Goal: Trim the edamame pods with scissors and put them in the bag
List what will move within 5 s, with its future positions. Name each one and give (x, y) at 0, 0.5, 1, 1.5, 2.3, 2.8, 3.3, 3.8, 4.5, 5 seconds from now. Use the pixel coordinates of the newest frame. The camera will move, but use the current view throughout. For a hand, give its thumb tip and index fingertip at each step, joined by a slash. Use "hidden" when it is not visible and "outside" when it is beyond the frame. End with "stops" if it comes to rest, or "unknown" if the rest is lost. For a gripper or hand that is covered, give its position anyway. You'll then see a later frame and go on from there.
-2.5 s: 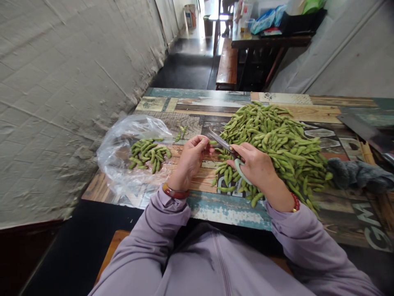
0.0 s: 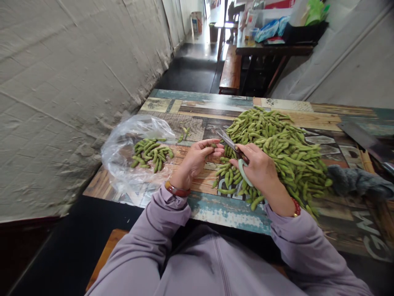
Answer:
handful of green edamame pods: (212, 147) (215, 148) (214, 146) (214, 144) (216, 145) (211, 140) (211, 144) (209, 140) stops
left hand: (218, 147)/(220, 143) (221, 148)/(221, 146) (219, 146)/(219, 144) (219, 147)/(219, 146) (220, 148)/(220, 147) (216, 142)/(211, 144) (215, 141)/(211, 143) (214, 142)/(208, 142) (216, 143)/(208, 143) (215, 143)/(211, 137)

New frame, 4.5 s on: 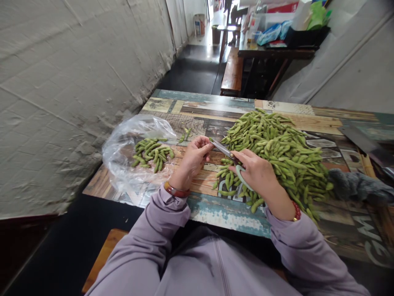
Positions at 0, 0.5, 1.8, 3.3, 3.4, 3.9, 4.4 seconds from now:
left hand: (218, 144)/(210, 144) (216, 144)/(213, 138) (219, 147)/(221, 143) (225, 151)/(223, 153) (225, 151)/(223, 152) (228, 152)/(225, 155) (226, 152)/(224, 156)

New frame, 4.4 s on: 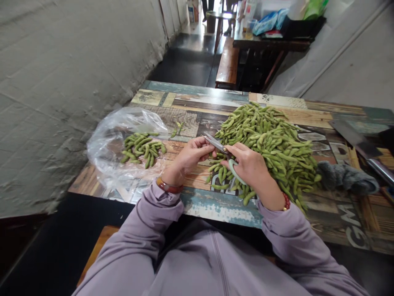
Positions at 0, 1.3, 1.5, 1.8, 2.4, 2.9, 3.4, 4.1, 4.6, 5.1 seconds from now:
scissors with pale green handles: (225, 150) (227, 148) (227, 147) (227, 148) (226, 149) (232, 144) (231, 144) (227, 147) stops
left hand: (218, 147)/(216, 151) (215, 144)/(211, 144) (215, 144)/(211, 145) (216, 145)/(211, 147) (210, 137)/(205, 141) (220, 151)/(219, 153) (212, 154)/(215, 154) (215, 143)/(215, 145) (219, 146)/(218, 149) (216, 144)/(212, 145)
right hand: (224, 161)/(223, 150) (224, 160)/(224, 146) (224, 159)/(224, 146) (224, 158)/(224, 146) (226, 157)/(225, 148) (229, 152)/(229, 142) (229, 152)/(228, 143) (226, 158)/(225, 145) (224, 159)/(223, 147) (224, 160)/(224, 148)

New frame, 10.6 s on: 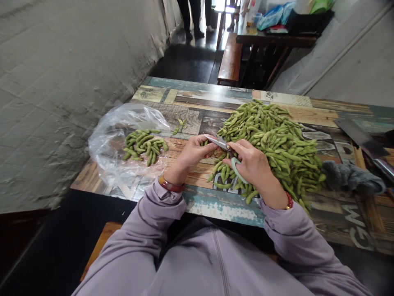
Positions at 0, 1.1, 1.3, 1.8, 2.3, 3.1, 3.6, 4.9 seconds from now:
scissors with pale green handles: (228, 148) (228, 149) (228, 149) (231, 145) (229, 145) (236, 141) (236, 140) (230, 145)
left hand: (222, 145)/(220, 146) (222, 148)/(222, 148) (221, 146)/(220, 147) (211, 135)/(204, 134) (221, 143)/(218, 145) (213, 135)/(208, 139) (224, 154)/(224, 155) (219, 142)/(218, 145)
right hand: (227, 159)/(226, 148) (227, 160)/(226, 149) (228, 159)/(227, 148) (229, 157)/(228, 143) (227, 157)/(227, 144) (232, 151)/(233, 141) (233, 150)/(234, 140) (228, 158)/(228, 143)

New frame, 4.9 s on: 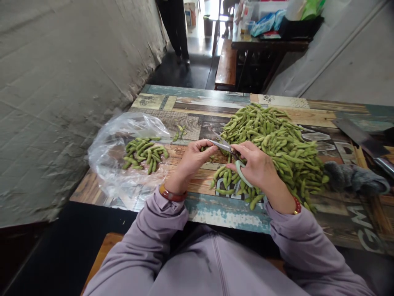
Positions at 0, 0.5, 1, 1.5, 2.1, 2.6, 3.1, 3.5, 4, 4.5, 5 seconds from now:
scissors with pale green handles: (231, 150) (229, 152) (229, 153) (234, 149) (231, 149) (229, 150) (230, 152) (242, 143) (237, 144) (235, 144) (230, 150)
handful of green edamame pods: (205, 149) (206, 149) (203, 151) (201, 153) (210, 153) (212, 152) (212, 151) (210, 149) (207, 146) (205, 143) (207, 148)
right hand: (230, 163)/(229, 148) (228, 164)/(227, 151) (230, 164)/(228, 153) (231, 160)/(231, 146) (229, 162)/(229, 148) (228, 164)/(228, 149) (231, 163)/(229, 152) (239, 152)/(238, 142) (236, 154)/(235, 143) (233, 157)/(233, 144) (228, 164)/(228, 148)

